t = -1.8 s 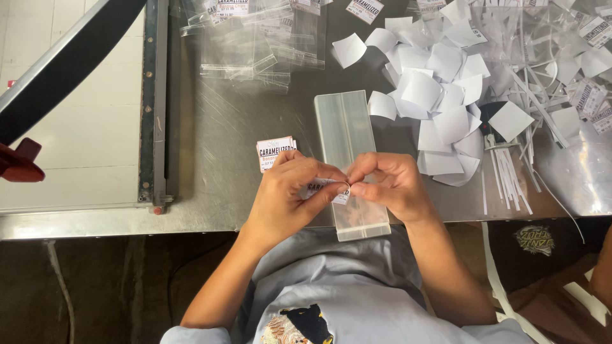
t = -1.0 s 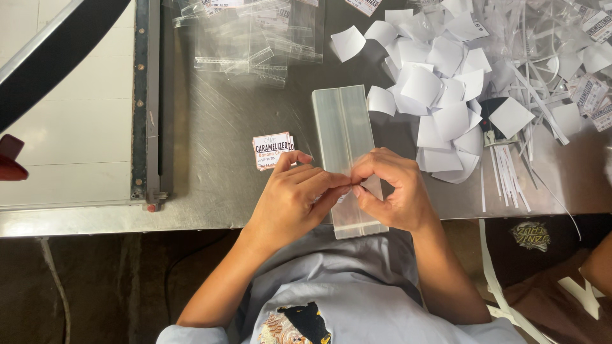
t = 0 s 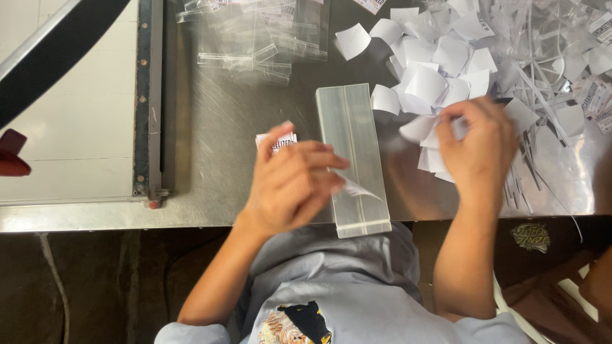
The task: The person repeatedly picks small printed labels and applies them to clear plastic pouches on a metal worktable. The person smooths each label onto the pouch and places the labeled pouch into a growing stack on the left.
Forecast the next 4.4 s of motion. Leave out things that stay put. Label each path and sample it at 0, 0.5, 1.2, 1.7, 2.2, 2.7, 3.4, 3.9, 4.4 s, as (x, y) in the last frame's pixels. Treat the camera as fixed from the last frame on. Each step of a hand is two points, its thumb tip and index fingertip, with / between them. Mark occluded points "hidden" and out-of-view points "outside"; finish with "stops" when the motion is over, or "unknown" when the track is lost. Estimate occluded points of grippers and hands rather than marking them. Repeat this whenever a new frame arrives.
printed caramelized label: (358, 188) (366, 144) (353, 158) (354, 155) hidden hidden hidden hidden hidden
printed caramelized label: (275, 143) (275, 143) (275, 143) (275, 143) (275, 143) (282, 148) (330, 188) (333, 200) (336, 190)
clear plastic pouch: (353, 160) (353, 160) (353, 160) (356, 157) (260, 41) hidden hidden hidden hidden
white label backing paper: (423, 130) (388, 121) stops
left hand: (341, 184)/(338, 185) (347, 145)/(339, 144) (343, 164)/(332, 167) (366, 239)/(358, 197) (211, 80)/(221, 59) (283, 153)/(278, 133) (342, 180)/(339, 175) (347, 197)/(348, 190) (345, 180)/(345, 177)
right hand: (434, 126)/(436, 118) (388, 148)/(393, 146) (364, 149)/(381, 152) (377, 134)/(390, 139) (385, 132)/(396, 140) (386, 135)/(397, 144) (359, 183)/(354, 181) (364, 198)/(361, 194) (359, 183)/(359, 179)

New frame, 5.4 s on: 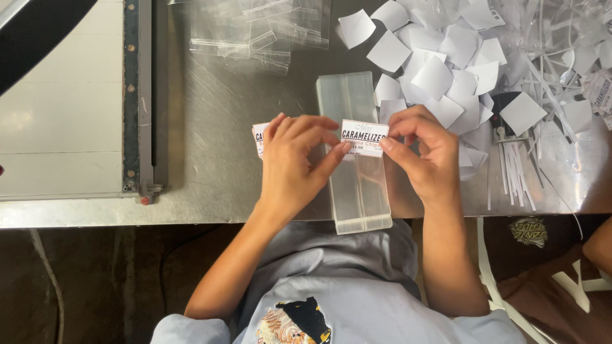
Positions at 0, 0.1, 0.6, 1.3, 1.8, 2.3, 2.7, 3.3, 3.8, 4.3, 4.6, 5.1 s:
printed caramelized label: (363, 138) (360, 139) (354, 146) (356, 145) hidden hidden hidden hidden hidden hidden hidden hidden
printed caramelized label: (261, 139) (261, 139) (261, 139) (261, 139) (261, 139) (285, 131) (338, 162) (337, 176) (346, 170) (357, 163) (385, 146) (360, 148)
clear plastic pouch: (354, 158) (354, 158) (354, 158) (359, 148) outside hidden hidden hidden hidden hidden hidden hidden
left hand: (348, 148)/(337, 147) (351, 151)/(339, 153) (346, 156)/(333, 162) (369, 226)/(360, 185) (234, 53)/(241, 17) (286, 128)/(281, 115) (352, 162)/(350, 153) (353, 170)/(355, 162) (352, 162)/(361, 153) (348, 148)/(350, 145) (367, 148)/(362, 123) (346, 157)/(338, 161)
right hand: (384, 143)/(389, 143) (379, 134)/(385, 136) (368, 139)/(380, 142) (398, 125)/(411, 129) (401, 124)/(411, 131) (394, 127)/(406, 134) (363, 159)/(363, 154) (366, 171)/(366, 168) (370, 163)/(366, 159) (460, 119)/(469, 112) (403, 147)/(409, 142) (373, 139)/(384, 140)

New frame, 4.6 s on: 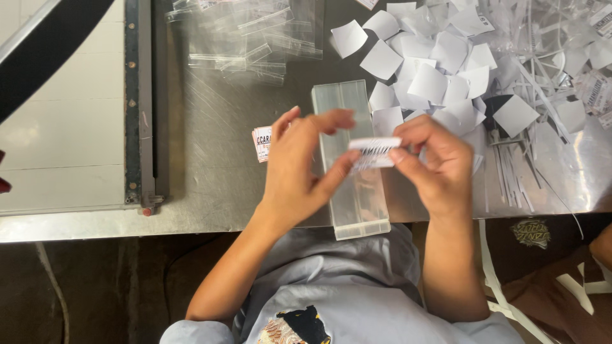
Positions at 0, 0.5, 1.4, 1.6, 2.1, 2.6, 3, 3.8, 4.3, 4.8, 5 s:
printed caramelized label: (374, 153) (351, 155) (350, 155) (349, 154) hidden hidden hidden hidden hidden hidden hidden
printed caramelized label: (267, 142) (267, 142) (267, 142) (267, 142) (267, 142) (285, 144) (315, 165) (319, 182) (364, 186) (372, 150) (365, 146)
white label backing paper: hidden hidden hidden hidden hidden hidden hidden hidden (430, 126) (413, 89) (413, 89)
left hand: (355, 157)/(349, 133) (338, 165)/(330, 169) (360, 239)/(349, 196) (347, 183)/(343, 171) (286, 145)/(274, 103) (293, 145)/(290, 129) (321, 161)/(321, 152) (337, 173)/(336, 170) (344, 184)/(340, 187) (356, 148)/(339, 140) (349, 146)/(337, 147)
right hand: (392, 153)/(397, 148) (364, 145)/(374, 146) (381, 128)/(395, 134) (389, 122)/(403, 128) (343, 140)/(356, 143) (333, 147)/(345, 149) (339, 158)/(340, 151) (351, 169)/(350, 165) (440, 117)/(442, 110) (395, 145)/(402, 144) (378, 130)/(389, 134)

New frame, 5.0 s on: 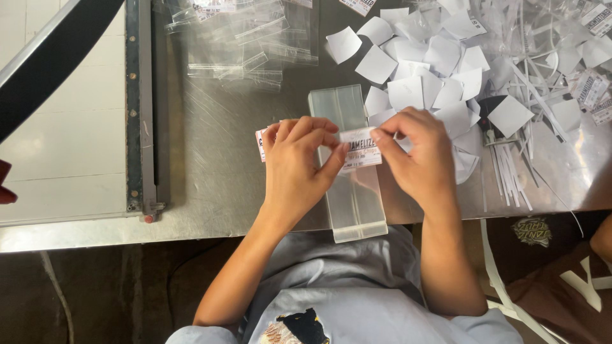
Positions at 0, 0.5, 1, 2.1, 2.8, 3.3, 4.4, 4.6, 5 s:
printed caramelized label: (360, 148) (348, 156) (346, 155) hidden hidden hidden hidden hidden hidden
printed caramelized label: (293, 132) (293, 132) (293, 132) (293, 132) (293, 132) (293, 132) (274, 110) (279, 112) (286, 118)
clear plastic pouch: (347, 163) (347, 163) (346, 158) (240, 104) (220, 47) hidden hidden hidden hidden
left hand: (346, 149)/(334, 151) (336, 157)/(326, 155) (359, 236)/(350, 189) (262, 99)/(274, 83) (256, 94)/(244, 57) unknown
right hand: (374, 133)/(385, 138) (359, 145)/(369, 145) (387, 123)/(399, 124) (381, 116)/(394, 116) (346, 136)/(358, 131) (350, 143)/(360, 137) (347, 152)/(356, 148) (349, 153)/(357, 151) (347, 154)/(357, 155)

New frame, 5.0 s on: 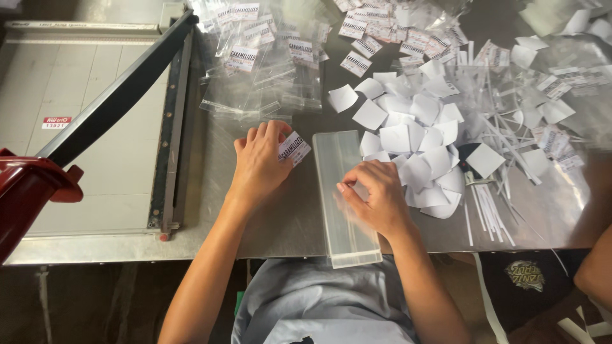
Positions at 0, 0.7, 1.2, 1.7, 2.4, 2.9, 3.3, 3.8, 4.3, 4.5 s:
printed caramelized label: (294, 149) (337, 177) (350, 197) (349, 203) (344, 203) (355, 220) (341, 221) (359, 222) (351, 204) (354, 174)
left hand: (290, 162)/(287, 135) (320, 175)/(328, 163) (352, 197)/(349, 190) (354, 205)/(350, 201) (348, 211)/(358, 201) (355, 226)/(351, 216) (352, 228)/(351, 218) (355, 225)/(356, 224) (349, 199)/(349, 187) (347, 185)/(335, 180)
right hand: (341, 186)/(349, 187) (347, 188)/(353, 171) (362, 201)/(356, 200) (361, 208)/(364, 204) (362, 212)/(360, 208) (366, 224)/(362, 224) (361, 225)/(363, 222) (368, 221)/(361, 218) (364, 200)/(369, 192) (369, 180)/(372, 181)

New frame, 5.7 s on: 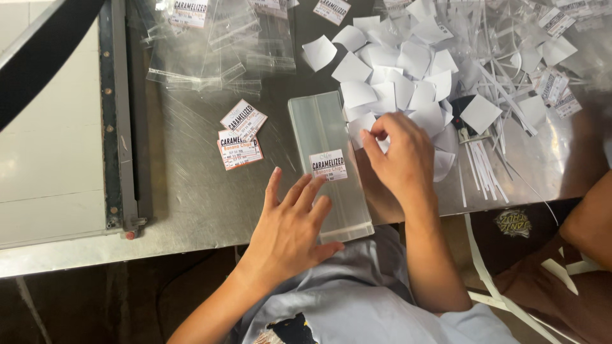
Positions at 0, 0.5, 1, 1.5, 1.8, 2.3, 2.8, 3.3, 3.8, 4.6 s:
printed caramelized label: (244, 119) (244, 119) (240, 124) (253, 129) (268, 155) (295, 167) (316, 167) (326, 158) (337, 153) (332, 166)
white label backing paper: hidden hidden hidden hidden hidden hidden (348, 152) (389, 94) stops
left hand: (337, 248)/(322, 208) (241, 155)/(247, 141) (222, 119)/(206, 96) (253, 134)/(250, 107) (282, 142)/(276, 131) (308, 157)/(304, 148) (318, 172)/(314, 172) (329, 165)/(327, 141) (328, 156)/(315, 153) (349, 228)/(334, 181)
right hand: (364, 132)/(377, 136) (360, 93)/(375, 94) (253, 127)/(231, 104) (271, 116)/(274, 111) (305, 139)/(299, 137) (319, 151)/(322, 146) (365, 137)/(363, 131) (356, 166)/(359, 158) (356, 145)/(359, 145) (358, 138)/(369, 138)

